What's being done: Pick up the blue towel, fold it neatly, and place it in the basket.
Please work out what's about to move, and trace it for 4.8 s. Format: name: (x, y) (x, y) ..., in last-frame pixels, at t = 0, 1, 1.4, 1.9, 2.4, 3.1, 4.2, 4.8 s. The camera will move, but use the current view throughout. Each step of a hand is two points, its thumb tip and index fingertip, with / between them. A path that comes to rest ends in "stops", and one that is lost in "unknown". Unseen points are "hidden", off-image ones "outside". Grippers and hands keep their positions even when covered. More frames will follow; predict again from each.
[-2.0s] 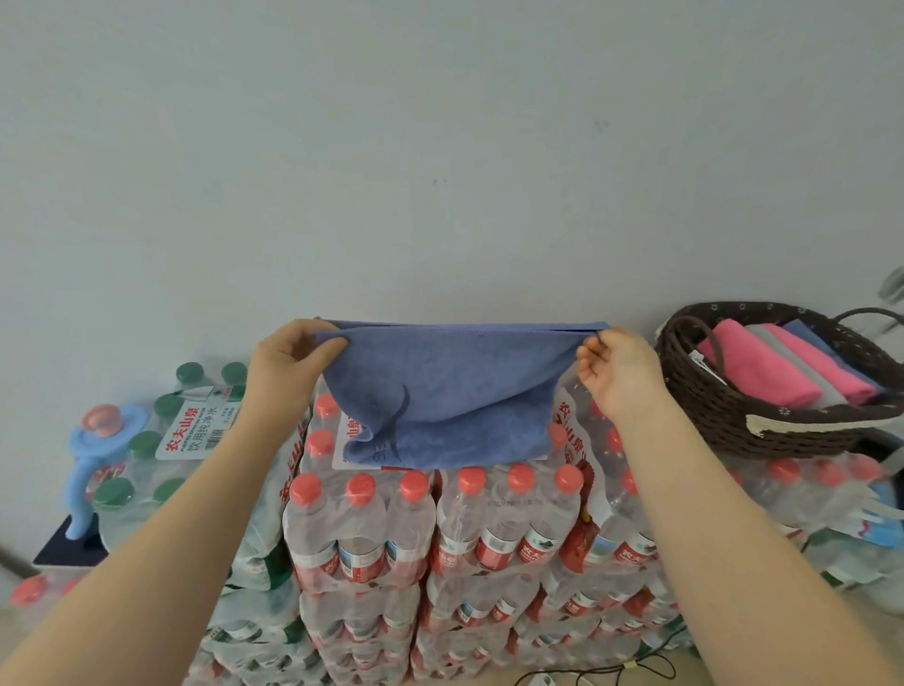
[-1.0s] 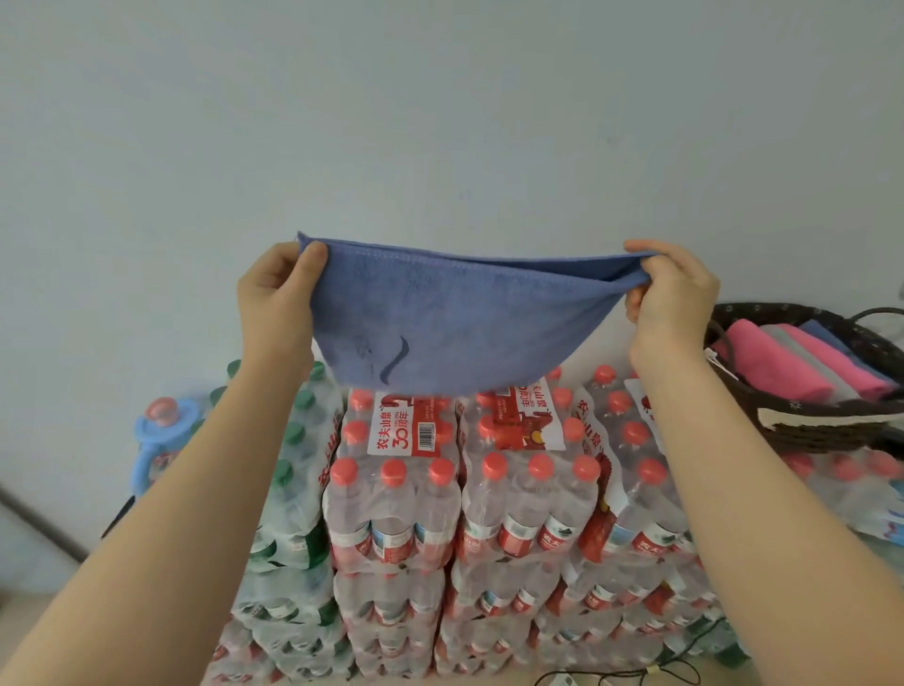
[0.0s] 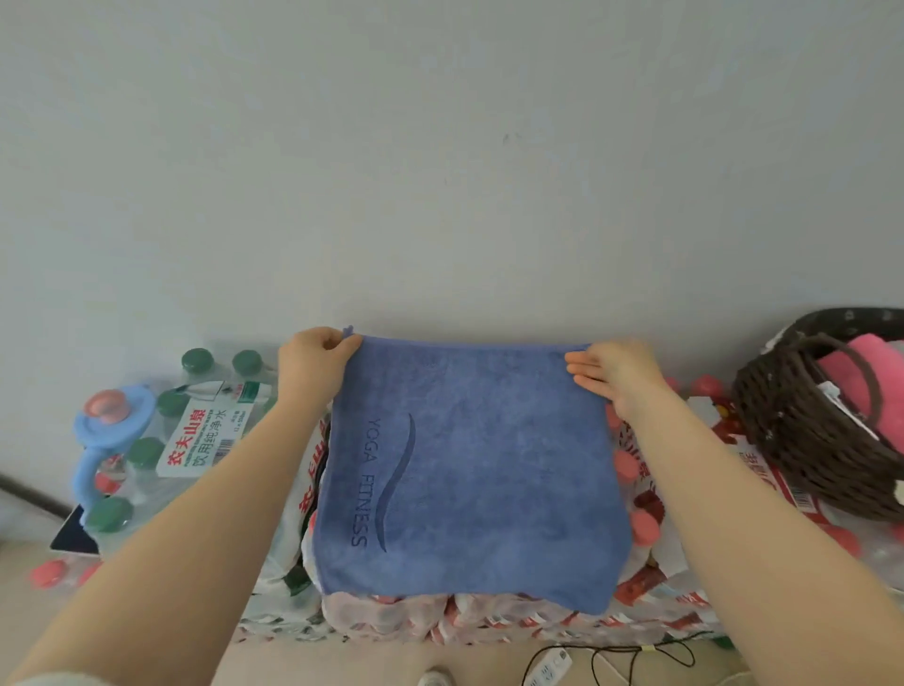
blue Yoga Fitness towel: (473, 471) (471, 486) (475, 484) (478, 496) (475, 500) (475, 526) (480, 445) (474, 440)
left hand: (354, 330)/(347, 360) (321, 538)/(313, 527) (348, 566)/(344, 585) (349, 566)/(344, 572) (359, 593)/(358, 611) (308, 597)/(293, 608) (357, 365)/(350, 398) (367, 356)/(350, 369)
right hand: (587, 355)/(573, 351) (609, 545)/(638, 513) (620, 570)/(617, 566) (626, 593)/(619, 591) (627, 608)/(650, 574) (650, 661)/(646, 648) (602, 393)/(594, 398) (600, 384)/(602, 386)

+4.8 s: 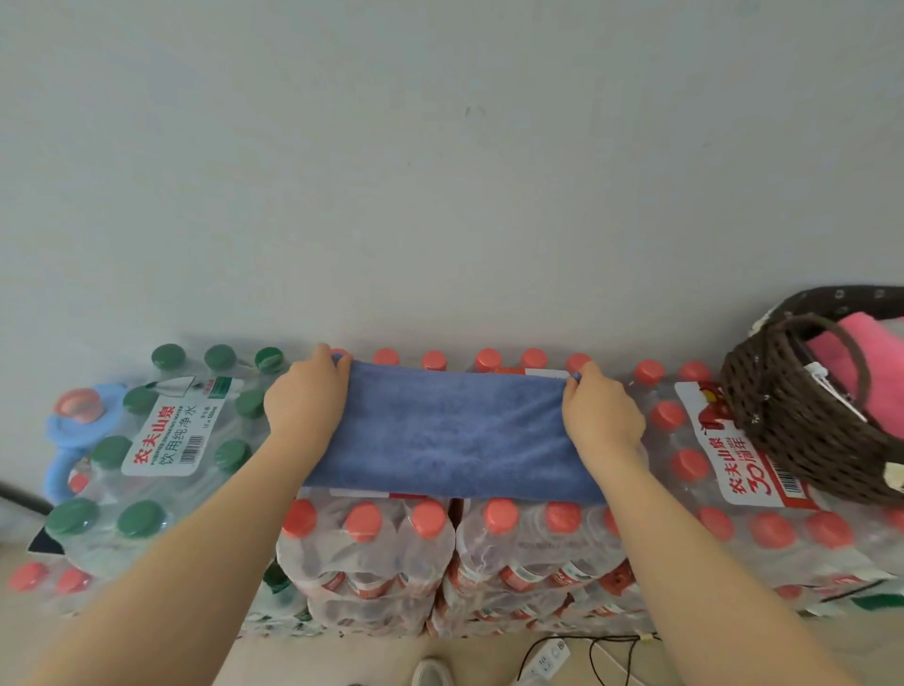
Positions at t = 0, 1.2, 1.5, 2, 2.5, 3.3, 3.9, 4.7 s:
blue Yoga Fitness towel: (452, 431) (463, 431) (487, 443) (543, 426) (474, 443) (448, 428) (435, 427) (488, 428)
left hand: (340, 348)/(323, 362) (403, 400)/(392, 348) (483, 405)/(478, 358) (545, 447)/(544, 381) (471, 370)/(489, 358) (432, 365)/(428, 328) (411, 396)/(386, 412) (477, 357)/(472, 349)
right hand: (582, 371)/(585, 373) (543, 407)/(568, 367) (559, 412)/(591, 390) (613, 395)/(606, 396) (495, 383)/(503, 391) (456, 450)/(471, 375) (456, 406)/(472, 356) (512, 374)/(499, 366)

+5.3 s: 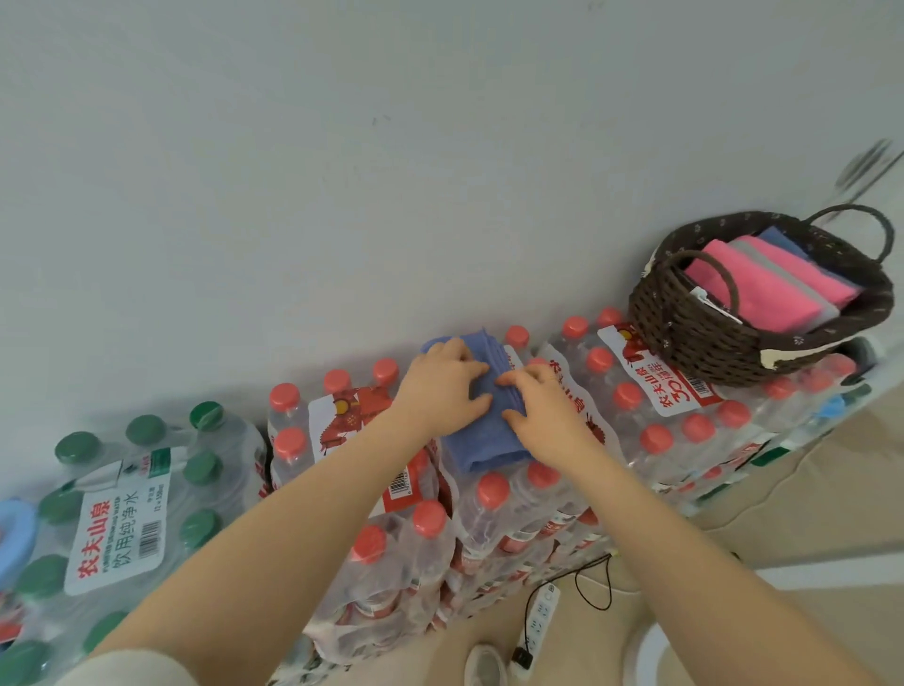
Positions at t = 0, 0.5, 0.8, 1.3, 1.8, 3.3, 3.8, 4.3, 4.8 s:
blue Yoga Fitness towel: (487, 417) (479, 390) (477, 405) (526, 368) (785, 215) (694, 293) (731, 299) (726, 307) (719, 305)
left hand: (496, 386)/(482, 370) (478, 430)/(477, 360) (456, 375)/(468, 360) (499, 383)/(493, 344) (722, 187)/(720, 171) (674, 303)/(684, 272) (694, 285)/(736, 252) (702, 292)/(710, 270) (753, 266)/(763, 258)
right hand: (505, 401)/(497, 369) (486, 441)/(478, 435) (461, 496)/(484, 397) (566, 369)/(572, 351) (796, 246)/(898, 180) (735, 337)/(723, 345) (745, 314)/(762, 296) (762, 318)/(784, 312) (807, 287)/(796, 285)

